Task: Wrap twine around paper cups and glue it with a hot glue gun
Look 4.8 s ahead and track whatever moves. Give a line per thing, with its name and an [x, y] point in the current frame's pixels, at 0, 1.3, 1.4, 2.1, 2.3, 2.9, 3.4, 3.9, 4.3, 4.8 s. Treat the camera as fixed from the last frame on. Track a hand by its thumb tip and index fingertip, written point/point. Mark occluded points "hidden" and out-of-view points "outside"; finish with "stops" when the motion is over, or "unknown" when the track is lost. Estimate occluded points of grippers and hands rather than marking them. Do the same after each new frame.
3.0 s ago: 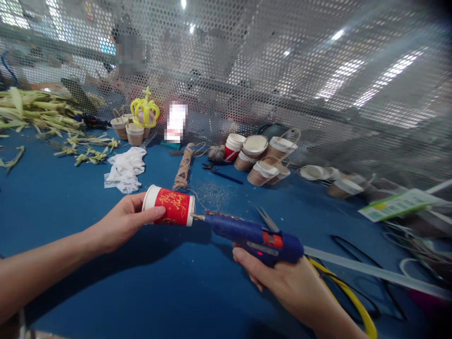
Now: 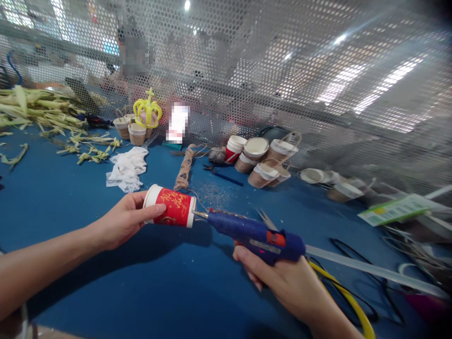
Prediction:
red paper cup with gold print: [171, 207] [172, 208] [172, 209] [171, 206] [171, 209] [170, 209] [172, 205] [179, 220] [183, 227] [183, 228]
blue hot glue gun: [255, 235] [253, 235] [253, 238] [254, 239] [254, 236] [244, 246] [267, 203] [231, 201] [227, 195] [216, 201]
left hand: [168, 205]/[171, 203] [171, 208]/[173, 206] [169, 207]/[172, 205] [168, 207]/[171, 205] [167, 208]/[171, 204] [167, 205]/[169, 201] [166, 222]/[170, 213] [166, 242]/[181, 240] [167, 251]/[183, 250] [168, 250]/[182, 251]
right hand: [233, 245]/[240, 263] [233, 243]/[235, 258] [231, 247]/[233, 258] [233, 249]/[232, 256] [232, 246]/[233, 256] [226, 255]/[228, 261] [257, 208]/[251, 208] [226, 207]/[229, 216] [224, 200]/[226, 210] [224, 206]/[224, 217]

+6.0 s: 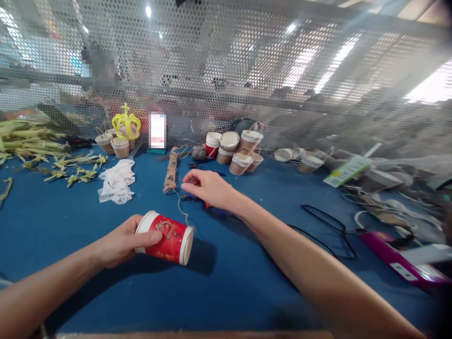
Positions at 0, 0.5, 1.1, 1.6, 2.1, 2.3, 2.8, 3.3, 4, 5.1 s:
red paper cup with gold print: [166, 238] [162, 228] [177, 230] [175, 223] [176, 224] [179, 225] [179, 236] [176, 238] [169, 222] [166, 215]
blue hot glue gun: [198, 200] [198, 200] [198, 200] [198, 200] [198, 200] [198, 200] [198, 200] [198, 200] [205, 193] hidden
long bundle of jute twine: [172, 169] [161, 163] [164, 167] stops
left hand: [164, 235]/[169, 243] [164, 224]/[169, 226] [182, 224]/[186, 225] [177, 210]/[183, 213] [179, 215]/[185, 216] [183, 226]/[189, 225] [183, 225]/[186, 243] [185, 228]/[185, 237] [175, 218]/[176, 223] [169, 204]/[171, 210]
right hand: [184, 187]/[184, 188] [154, 172]/[155, 169] [201, 211]/[186, 217] [206, 213]/[201, 217] [203, 219]/[197, 217] [206, 214]/[196, 211] [200, 228]/[180, 228] [196, 222]/[177, 228] [214, 204]/[213, 196] unknown

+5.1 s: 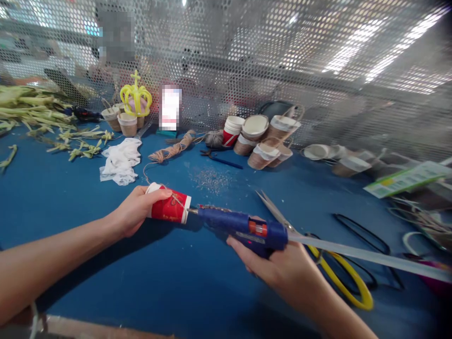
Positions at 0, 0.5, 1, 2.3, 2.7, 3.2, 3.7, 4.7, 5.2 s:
blue hot glue gun: hidden [242, 231] [243, 233] [247, 235] [250, 230] [245, 216] [246, 220] [249, 219] [250, 212]

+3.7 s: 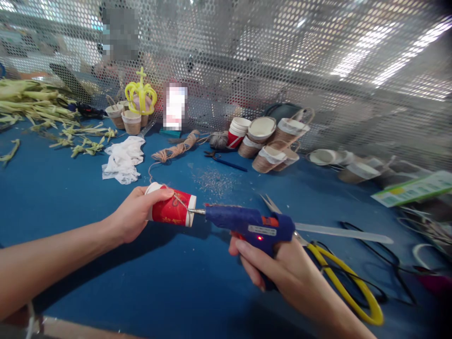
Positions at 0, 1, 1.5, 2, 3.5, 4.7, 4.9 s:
red paper cup with gold print: [172, 206] [173, 209] [172, 207] [172, 205] [169, 202] [177, 220] [175, 222]
blue hot glue gun: [252, 226] [256, 225] [257, 218] [256, 223] [231, 194] [225, 194] [225, 194]
left hand: [175, 191]/[177, 200] [177, 194]/[177, 203] [175, 196]/[176, 205] [174, 199]/[177, 208] [172, 194]/[174, 201] [179, 196]/[180, 213] [181, 199]/[181, 217]
right hand: [233, 237]/[234, 253] [235, 236]/[234, 248] [239, 231]/[234, 244] [239, 235]/[236, 249] [230, 198]/[236, 209] [206, 210]/[202, 201] [205, 213]/[202, 210]

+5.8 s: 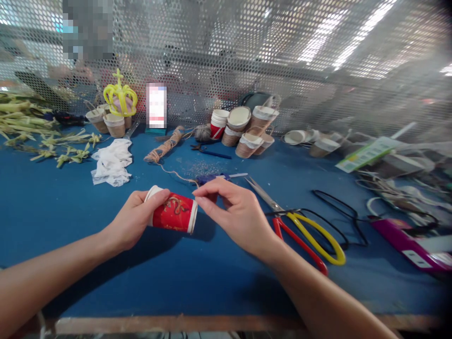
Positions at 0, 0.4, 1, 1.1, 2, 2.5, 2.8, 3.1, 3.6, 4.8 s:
red paper cup with gold print: [172, 211] [173, 211] [172, 211] [172, 211] [169, 207] [171, 207] [174, 196] [170, 211] [170, 211] [174, 212]
left hand: [172, 191]/[176, 205] [173, 192]/[178, 205] [172, 192]/[178, 207] [172, 192]/[176, 207] [165, 190]/[166, 205] [167, 182]/[176, 196] [160, 179]/[174, 187] [164, 174]/[174, 198] [176, 207]/[182, 204] [184, 204]/[189, 204]
right hand: [200, 197]/[196, 198] [201, 196]/[196, 197] [200, 197]/[196, 198] [199, 198]/[195, 198] [200, 198]/[191, 195] [199, 196]/[190, 194] [198, 196]/[191, 196] [203, 196]/[191, 195] [201, 200]/[190, 198] [210, 210]/[192, 209]

